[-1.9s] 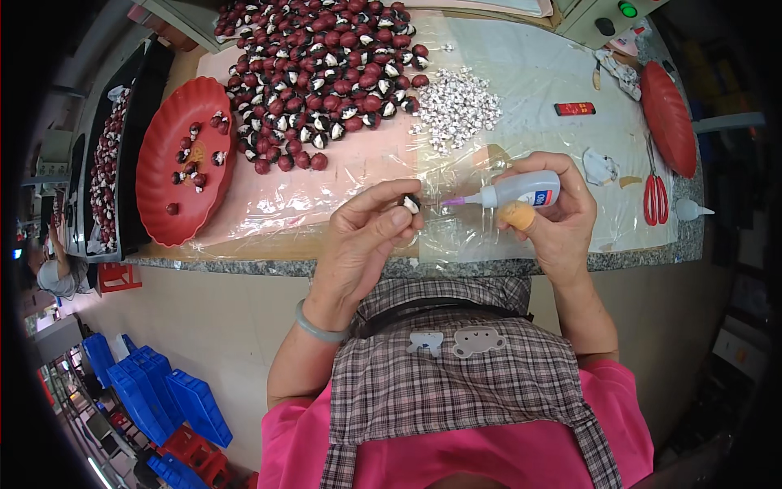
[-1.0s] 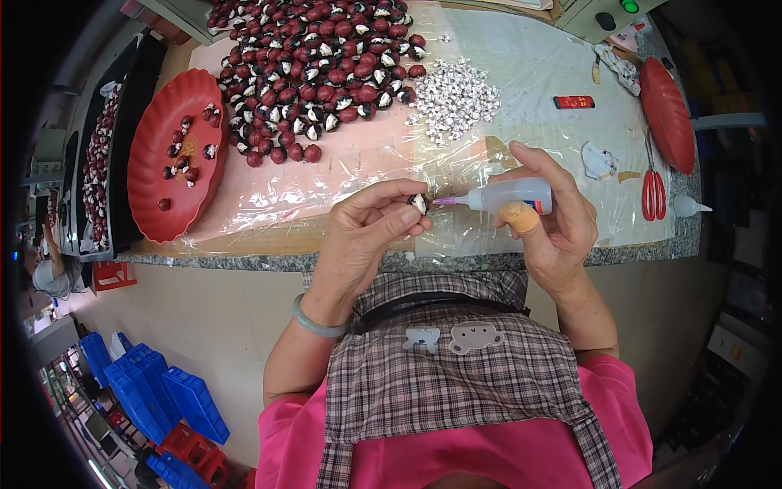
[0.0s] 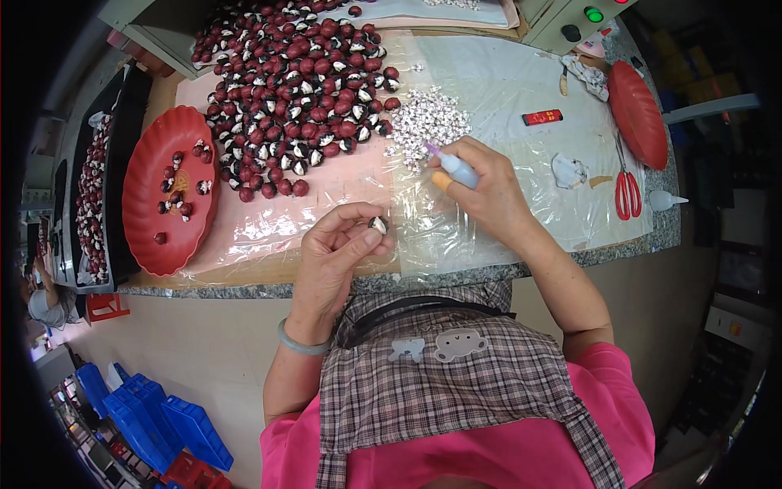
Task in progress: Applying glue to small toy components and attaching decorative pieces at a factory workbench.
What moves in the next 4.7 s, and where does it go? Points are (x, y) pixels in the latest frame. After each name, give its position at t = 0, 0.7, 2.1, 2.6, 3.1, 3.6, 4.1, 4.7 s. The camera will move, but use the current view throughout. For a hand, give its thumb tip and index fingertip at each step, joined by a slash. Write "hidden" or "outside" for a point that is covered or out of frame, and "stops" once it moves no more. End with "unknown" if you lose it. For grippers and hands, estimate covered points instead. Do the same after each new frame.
glue bottle with purple nozzle: (458, 170) (457, 167) (459, 207) (458, 210) (462, 196) (472, 194) (468, 204) (465, 211)
red, black and white toy head: (378, 226) (379, 220) (282, 225) (302, 226) (323, 227) (346, 228) (351, 230) (355, 231)
red, black and white toy head: hidden hidden hidden hidden (357, 207) (381, 215) (385, 219) (389, 221)
left hand: (374, 233)/(378, 211) (375, 226)/(378, 202) (302, 216)/(301, 197) (302, 197)/(304, 183) (341, 212)/(355, 187) (371, 222)/(380, 198) (379, 228)/(386, 203) (383, 228)/(391, 205)
right hand: (444, 178)/(445, 165) (429, 185)/(425, 185) (425, 220)/(417, 199) (425, 222)/(419, 205) (454, 210)/(448, 180) (466, 198)/(469, 153) (469, 205)/(468, 156) (454, 221)/(461, 170)

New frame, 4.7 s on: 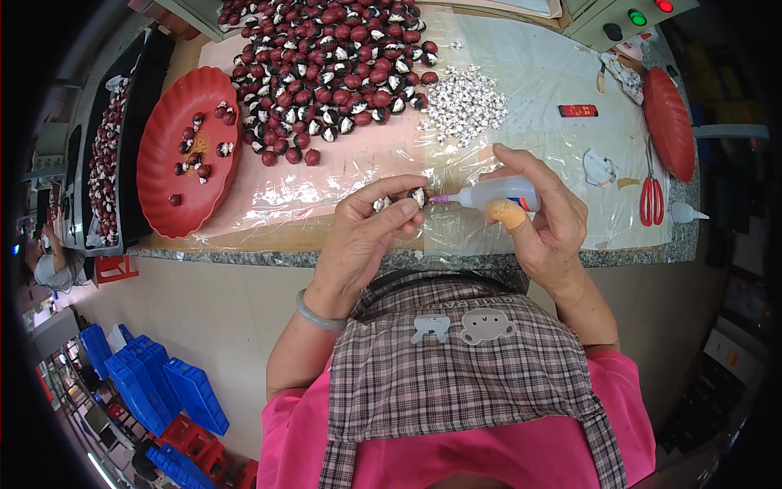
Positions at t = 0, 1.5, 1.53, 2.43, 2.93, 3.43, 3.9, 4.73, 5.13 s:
glue bottle with purple nozzle: (500, 194) (479, 161) (480, 162) (484, 172) (471, 188) (467, 197) (486, 193) (494, 184) (505, 188)
red, black and white toy head: (381, 204) (360, 208) (359, 209) (371, 215) (385, 223) hidden hidden hidden hidden
red, black and white toy head: (418, 197) (392, 199) (393, 198) (402, 198) (414, 204) (408, 204) (283, 191) hidden hidden
tiny white decorative piece: hidden hidden hidden (442, 188) (426, 201) (419, 202) hidden hidden hidden
left hand: (412, 204)/(421, 181) (385, 203)/(395, 177) (386, 202)/(396, 176) (398, 204)/(410, 182) (413, 214)/(421, 190) (409, 212)/(417, 192) (304, 169)/(299, 158) (379, 195)/(396, 175) (393, 202)/(406, 186)
right hand: (487, 204)/(499, 153) (471, 165)/(470, 145) (471, 168)/(470, 147) (454, 193)/(452, 182) (435, 203)/(435, 196) (429, 206)/(429, 198) (448, 205)/(446, 196) (484, 191)/(482, 156) (503, 192)/(508, 137)

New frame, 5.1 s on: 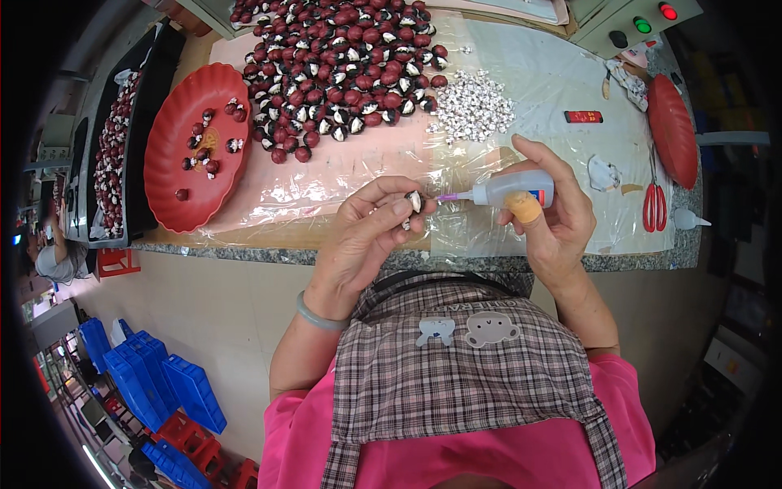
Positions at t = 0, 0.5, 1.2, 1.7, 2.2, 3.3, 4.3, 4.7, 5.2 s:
glue bottle with purple nozzle: (513, 189) (507, 197) (535, 182) (507, 142) (496, 157) (484, 183) (498, 186) (502, 189) (505, 191)
left hand: (403, 202)/(415, 186) (409, 204)/(421, 188) (404, 207)/(419, 185) (403, 208)/(417, 187) (404, 211)/(417, 188) (425, 213)/(430, 188) (226, 159)/(224, 138) (337, 127)/(343, 101) (376, 140)/(378, 113)
right hand: (511, 192)/(517, 140) (504, 198)/(510, 144) (531, 185)/(535, 153) (489, 149)/(497, 133) (484, 167)/(481, 148) (453, 199)/(450, 195) (463, 198)/(458, 182) (469, 200)/(464, 187) (486, 199)/(489, 168)

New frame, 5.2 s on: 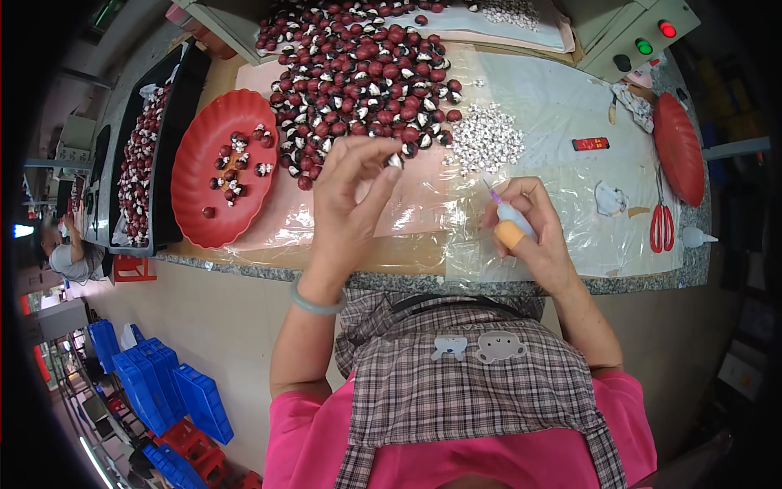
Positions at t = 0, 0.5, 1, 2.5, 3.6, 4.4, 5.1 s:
glue bottle with purple nozzle: (513, 220) (526, 211) (519, 224) (531, 167) (505, 213) (500, 227) (520, 225)
red, black and white toy head: (393, 161) (431, 225) (437, 228) (434, 223) (447, 229) (450, 226) hidden
left hand: (395, 173)/(396, 148) (424, 228)/(432, 208) (432, 233)/(436, 210) (424, 225)/(438, 206) (442, 235)/(448, 213) (450, 237)/(454, 212) (438, 145)/(451, 124)
right hand: (496, 227)/(499, 198) (515, 220)/(524, 179) (511, 233)/(522, 185) (523, 172)/(527, 159) (474, 226)/(472, 221) (468, 232)/(466, 225) (493, 232)/(493, 211)

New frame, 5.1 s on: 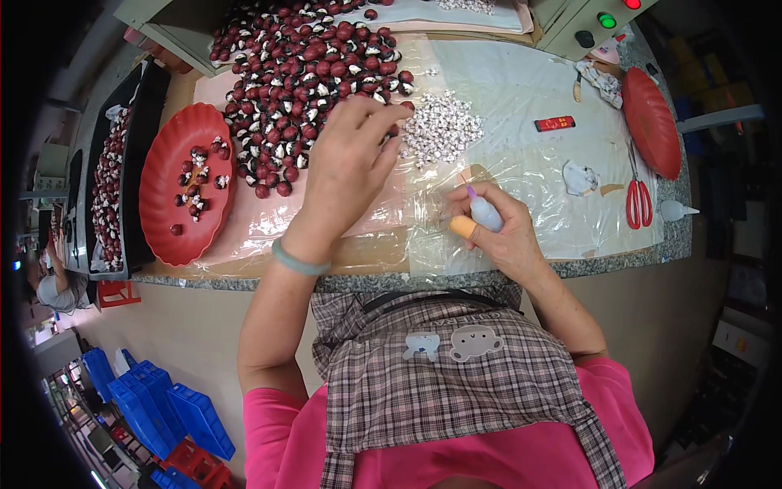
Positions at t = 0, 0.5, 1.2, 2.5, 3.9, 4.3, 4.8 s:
glue bottle with purple nozzle: (484, 213) (484, 201) (493, 211) (484, 171) (460, 215) (455, 237) (479, 202)
red, black and white toy head: hidden (393, 212) (405, 225) (387, 220) (405, 227) (406, 231) (342, 180)
left hand: (392, 138)/(403, 115) (384, 209)/(394, 191) (392, 221)/(406, 210) (376, 222)/(388, 201) (401, 231)/(412, 212) (407, 240)/(411, 221) (362, 180)/(363, 163)
right hand: (456, 223)/(455, 201) (471, 210)/(466, 178) (488, 213)/(492, 161) (466, 185)/(469, 156) (430, 226)/(426, 218) (419, 240)/(427, 230) (442, 211)/(441, 192)

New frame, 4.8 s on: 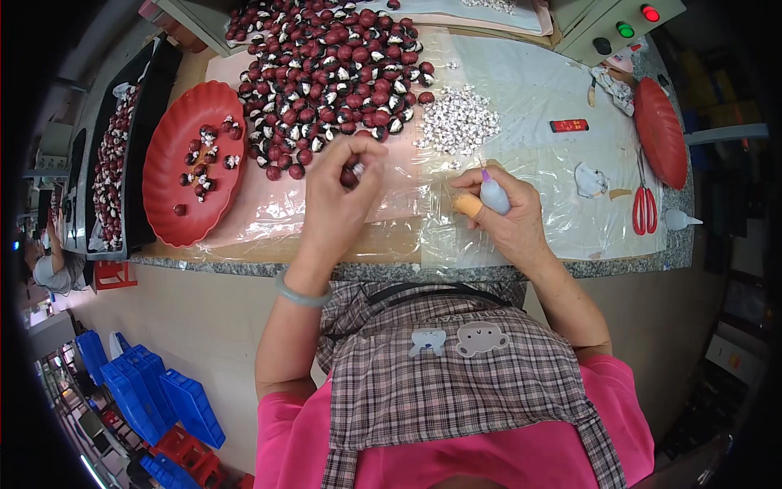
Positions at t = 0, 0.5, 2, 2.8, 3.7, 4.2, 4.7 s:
glue bottle with purple nozzle: (494, 196) (495, 204) (508, 197) (497, 207) (485, 161) (474, 179) (469, 206)
red, black and white toy head: (380, 133) (377, 143) (415, 209) hidden (394, 208) (399, 209) (415, 214)
left hand: (377, 167)/(378, 150) (379, 147)/(369, 137) (405, 204)/(423, 195) unknown
right hand: (457, 202)/(456, 184) (464, 208)/(461, 193) (502, 201)/(510, 151) (482, 218)/(496, 168) (471, 168)/(473, 149) (454, 190)/(455, 174) (440, 220)/(439, 209)

